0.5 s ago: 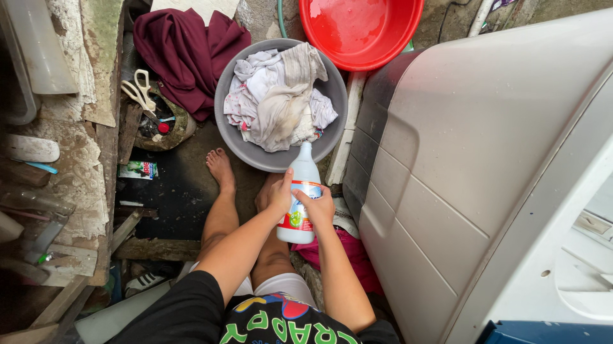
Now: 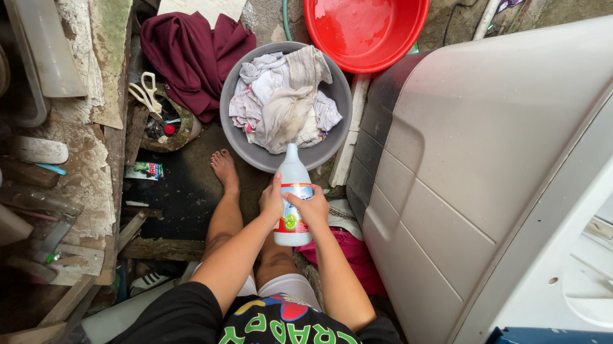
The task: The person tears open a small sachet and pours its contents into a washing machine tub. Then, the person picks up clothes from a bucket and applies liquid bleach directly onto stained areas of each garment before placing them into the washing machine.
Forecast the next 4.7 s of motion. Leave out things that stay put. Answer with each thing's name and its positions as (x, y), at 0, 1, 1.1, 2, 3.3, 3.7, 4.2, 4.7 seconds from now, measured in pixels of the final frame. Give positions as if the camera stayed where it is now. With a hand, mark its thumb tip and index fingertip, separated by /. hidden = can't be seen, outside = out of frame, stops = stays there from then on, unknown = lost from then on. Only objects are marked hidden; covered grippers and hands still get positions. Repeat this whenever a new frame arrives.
white bleach bottle with red and blue label: (292, 198) (299, 182) (298, 181) (301, 167) (310, 191) (316, 209) (311, 213) (281, 202)
stained beige garment: (292, 104) (292, 104) (292, 104) (292, 104) (292, 104) (301, 103) (296, 109) (269, 110)
left hand: (276, 174)/(285, 186) (282, 157)/(291, 171) (281, 158)/(290, 171) (285, 142)/(294, 155) (304, 168)/(303, 176) (306, 146)/(293, 134) (256, 130)/(253, 127) (261, 175)/(272, 188)
right hand: (286, 196)/(309, 187) (291, 179)/(316, 173) (291, 179)/(316, 172) (294, 164)/(322, 158) (309, 192)/(316, 182) (331, 212)/(316, 203) (318, 214)/(315, 203) (277, 205)/(288, 192)

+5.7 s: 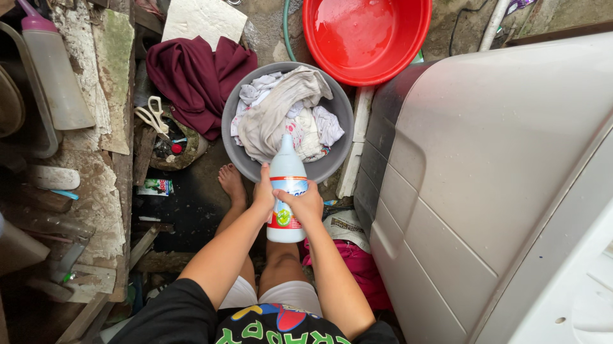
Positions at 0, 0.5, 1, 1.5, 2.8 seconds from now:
white bleach bottle with red and blue label: (286, 191) (310, 184) (303, 190) (312, 191) (226, 196)
left hand: (263, 164)/(282, 180) (289, 154)/(301, 173) (280, 164)/(297, 178) (292, 163)/(305, 180) (202, 172)/(211, 182)
right hand: (276, 193)/(302, 184) (302, 183)/(328, 179) (295, 192)/(320, 184) (305, 191)/(330, 186) (268, 138)/(292, 139)

